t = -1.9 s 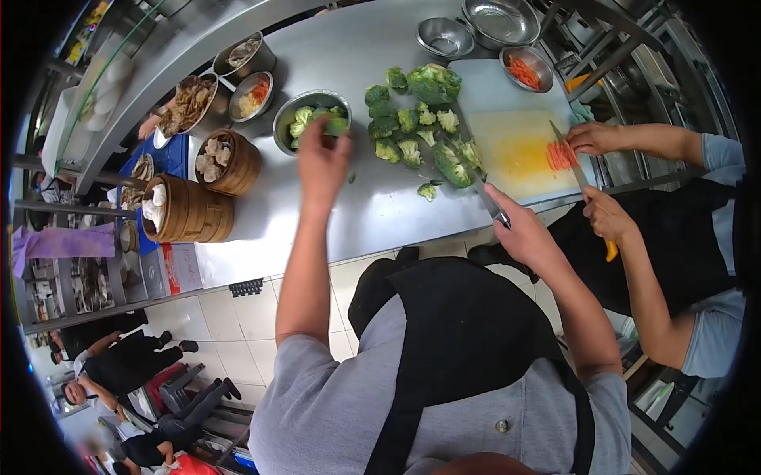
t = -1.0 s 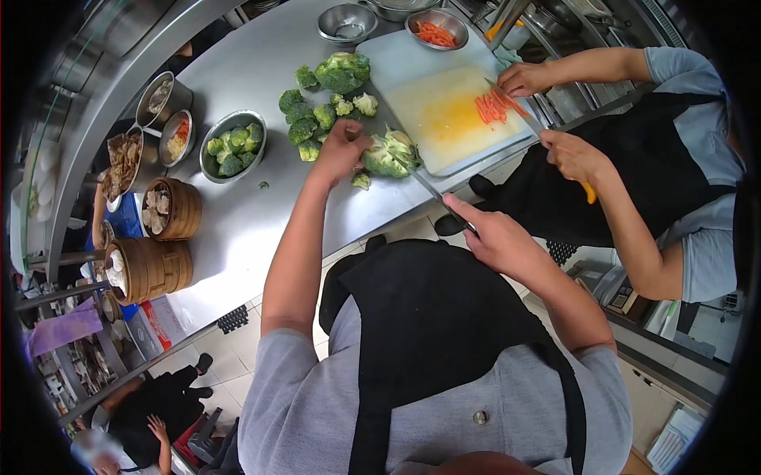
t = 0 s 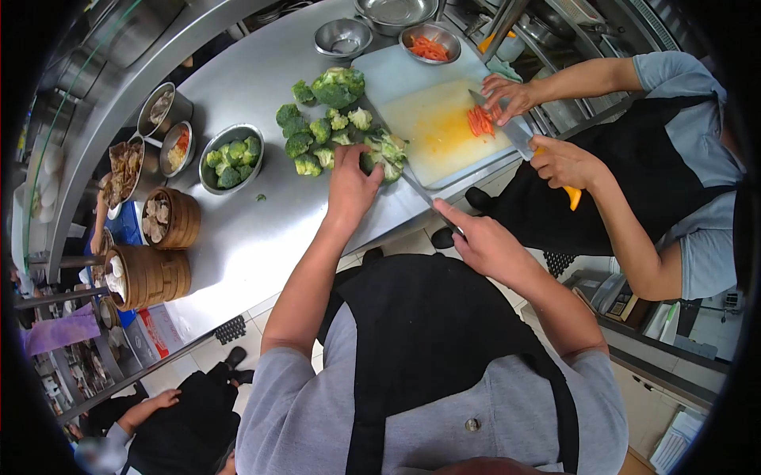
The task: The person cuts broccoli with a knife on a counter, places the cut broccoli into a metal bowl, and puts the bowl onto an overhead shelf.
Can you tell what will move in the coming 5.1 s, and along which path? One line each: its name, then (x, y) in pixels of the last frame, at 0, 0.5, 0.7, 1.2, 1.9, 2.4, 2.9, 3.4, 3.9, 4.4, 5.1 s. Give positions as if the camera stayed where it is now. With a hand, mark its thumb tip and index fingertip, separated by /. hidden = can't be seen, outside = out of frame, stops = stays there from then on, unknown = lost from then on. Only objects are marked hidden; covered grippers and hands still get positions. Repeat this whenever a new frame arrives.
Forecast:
partly cut broccoli head with stalk: (385, 156) (385, 153) (387, 153) (383, 157) (379, 164) (384, 164) (380, 164) (385, 161) (382, 158) (378, 167) (389, 172)
left hand: (379, 165)/(365, 149) (380, 166)/(368, 150) (380, 167)/(369, 149) (370, 169)/(364, 153) (217, 162)/(206, 147) (367, 162)/(369, 139) (372, 173)/(355, 158) (374, 170)/(359, 156) (370, 169)/(356, 157) (246, 165)/(233, 150) (374, 173)/(376, 158)
right hand: (459, 237)/(440, 196) (455, 232)/(436, 192) (449, 230)/(431, 192) (450, 223)/(428, 188) (444, 233)/(425, 198) (459, 243)/(438, 206) (459, 246)/(438, 207) (438, 223)/(419, 186) (434, 218)/(412, 182) (433, 221)/(415, 185) (471, 243)/(448, 210)

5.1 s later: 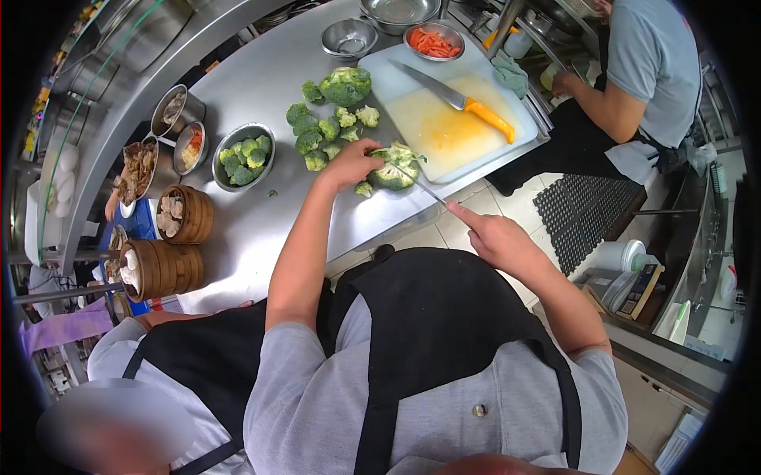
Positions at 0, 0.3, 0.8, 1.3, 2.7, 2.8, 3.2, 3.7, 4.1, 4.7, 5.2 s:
black-handled chef's knife: (435, 196) (436, 199) (448, 200) (433, 194) (435, 197) (442, 198) (454, 192) (440, 195) (430, 189) (418, 178) (426, 182)
partly cut broccoli head with stalk: (395, 166) (392, 157) (410, 164) (407, 162) (408, 169) (408, 169) (405, 159) (395, 158) (393, 152) (392, 149) (408, 155)
left hand: (381, 169)/(383, 154) (381, 168)/(371, 146) (402, 184)/(390, 161) (397, 170)/(383, 157) (336, 141)/(326, 116) (367, 151)/(359, 128) (400, 166)/(388, 144) (388, 173)/(363, 148) (378, 162)/(360, 146) (357, 155)/(358, 143) (388, 159)/(376, 145)
right hand: (475, 234)/(452, 202) (474, 237)/(453, 200) (478, 240)/(462, 203) (443, 211)/(428, 174) (451, 218)/(433, 182) (459, 223)/(442, 188) (479, 234)/(465, 195) (471, 233)/(452, 197) (458, 223)/(438, 190) (433, 201)/(419, 170) (440, 207)/(428, 173)

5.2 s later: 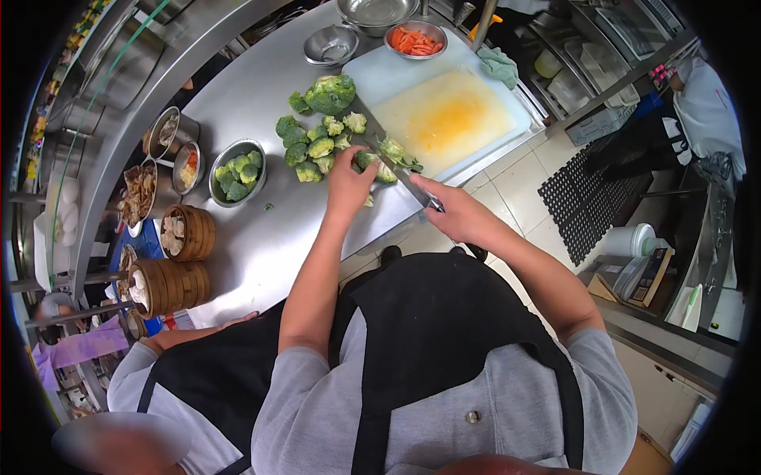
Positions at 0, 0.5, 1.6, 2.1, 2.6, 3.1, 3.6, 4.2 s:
black-handled chef's knife: (413, 186) (411, 185) (413, 187) (460, 175) (439, 196) (434, 193) (441, 204) (422, 187)
partly cut broccoli head with stalk: (397, 157) (397, 157) (397, 157) (392, 157) (371, 152) (379, 151) (389, 159) (389, 159)
left hand: (376, 165)/(364, 152) (382, 174)/(366, 158) (365, 163)/(355, 147) (376, 161)/(363, 148) (378, 172)/(356, 152) (383, 177)/(362, 161) (387, 189)/(372, 181) (383, 179)/(368, 161)
right hand: (428, 210)/(415, 177) (415, 199)/(399, 168) (428, 208)/(411, 171) (473, 211)/(467, 170) (464, 230)/(448, 195) (462, 226)/(442, 191) (461, 223)/(439, 191) (426, 198)/(403, 169)

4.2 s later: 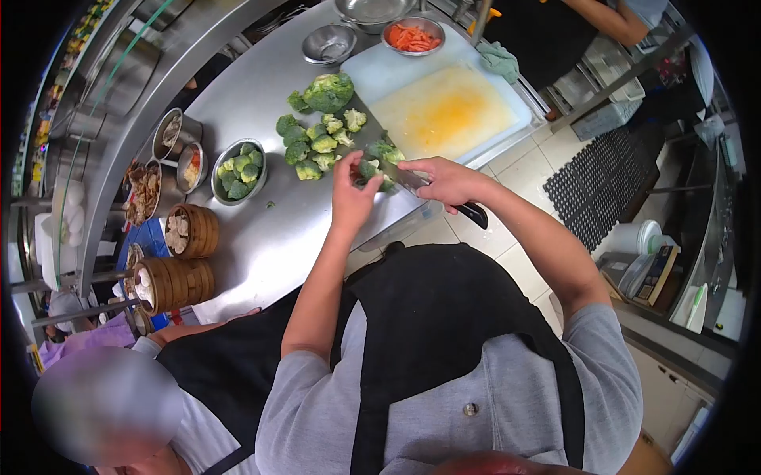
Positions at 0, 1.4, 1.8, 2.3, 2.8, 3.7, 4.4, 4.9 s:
black-handled chef's knife: (419, 184) (420, 184) (423, 188) (457, 168) (447, 161) (446, 93) (454, 96) (454, 96)
partly cut broccoli head with stalk: (386, 156) (374, 159) (367, 155) (415, 126) (415, 126) (424, 119) (485, 68) hidden
large broccoli floret with pale cut stem: hidden hidden hidden hidden hidden (355, 150) (333, 168) (352, 153)
left hand: (381, 176)/(366, 158) (384, 181)/(355, 152) (372, 178)/(347, 153) (415, 152)/(394, 122) (414, 150)/(394, 123) (347, 151)/(357, 129) (333, 174)/(334, 150) (354, 156)/(339, 138)
right hand: (423, 195)/(400, 165) (437, 207)/(421, 174) (444, 212)/(426, 176) (477, 205)/(464, 167) (467, 197)/(449, 161) (470, 114)/(448, 91) (479, 74)/(490, 57) (484, 80)/(487, 69)

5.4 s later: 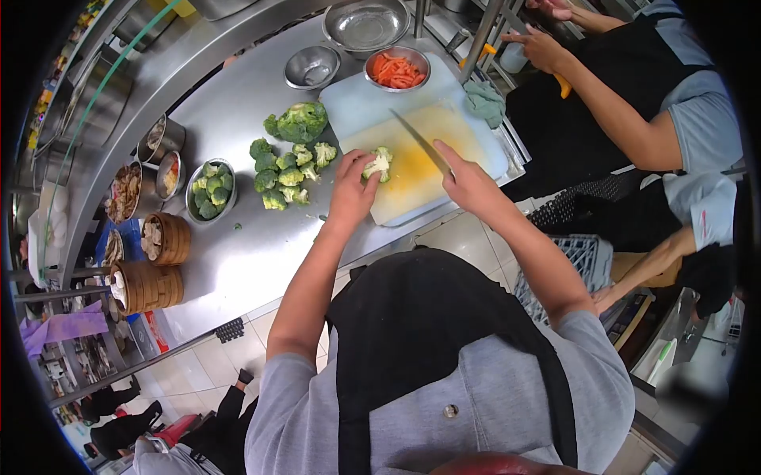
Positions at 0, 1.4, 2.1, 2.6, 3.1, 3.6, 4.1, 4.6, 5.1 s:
black-handled chef's knife: (435, 157) (392, 159) (411, 191) (390, 178) (414, 162) (434, 162) (429, 155) (430, 160) (440, 192)
large whole broccoli head: (302, 122) (302, 122) (302, 122) (302, 122) (302, 122) (302, 122) (303, 120) (314, 131) (377, 147)
large broccoli floret with pale cut stem: (377, 164) (372, 166) (379, 180) (376, 183) (381, 181) hidden hidden hidden hidden
left hand: (378, 174)/(370, 158) (370, 176)/(365, 168) (385, 189)/(376, 174) (381, 187)/(373, 173) (389, 188)/(379, 165) (349, 181)/(342, 170) (302, 125)/(279, 118) (301, 138)/(289, 130) (367, 163)/(358, 136)
right hand: (450, 175)/(441, 147) (409, 170)/(384, 148) (437, 226)/(423, 191) (412, 202)/(391, 178) (429, 179)/(414, 150) (444, 181)/(440, 154) (439, 179)/(436, 151) (443, 182)/(436, 155) (473, 225)/(456, 190)

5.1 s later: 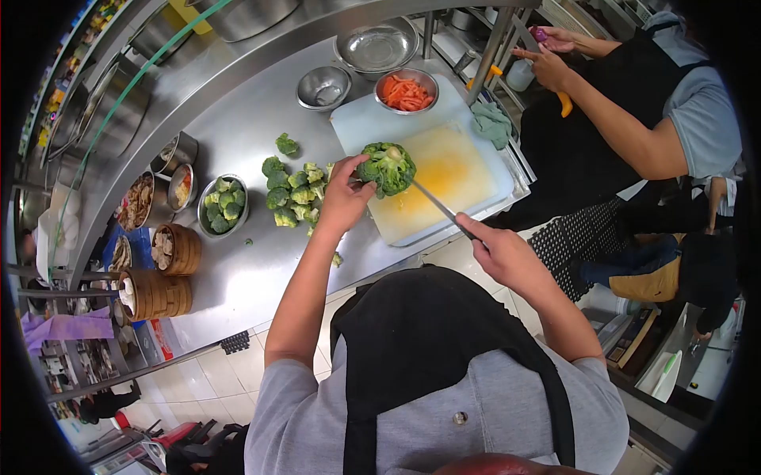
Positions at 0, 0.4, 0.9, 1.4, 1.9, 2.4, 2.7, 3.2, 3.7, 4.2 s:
black-handled chef's knife: (447, 214) (424, 213) (426, 215) (417, 198) (416, 204) (432, 230) (441, 232) (442, 228) (442, 231) (462, 231)
large whole broccoli head: (386, 169) (383, 170) (384, 170) (392, 169) (388, 173) (401, 182) (402, 183) (407, 185) stops
left hand: (376, 185)/(369, 157) (377, 182)/(370, 158) (378, 176)/(369, 157) (383, 179)/(377, 161) (324, 196)/(315, 176) (397, 174)/(396, 154) (393, 179)/(377, 166) (404, 191)/(383, 173) (400, 192)/(385, 171) (396, 191)/(383, 171)
right hand: (478, 246)/(462, 211) (447, 251)/(435, 214) (448, 256)/(436, 219) (438, 232)/(425, 197) (436, 235)/(423, 203) (459, 275)/(450, 238) (462, 276)/(455, 239) (463, 270)/(454, 232) (460, 255)/(444, 221) (476, 244)/(452, 210)

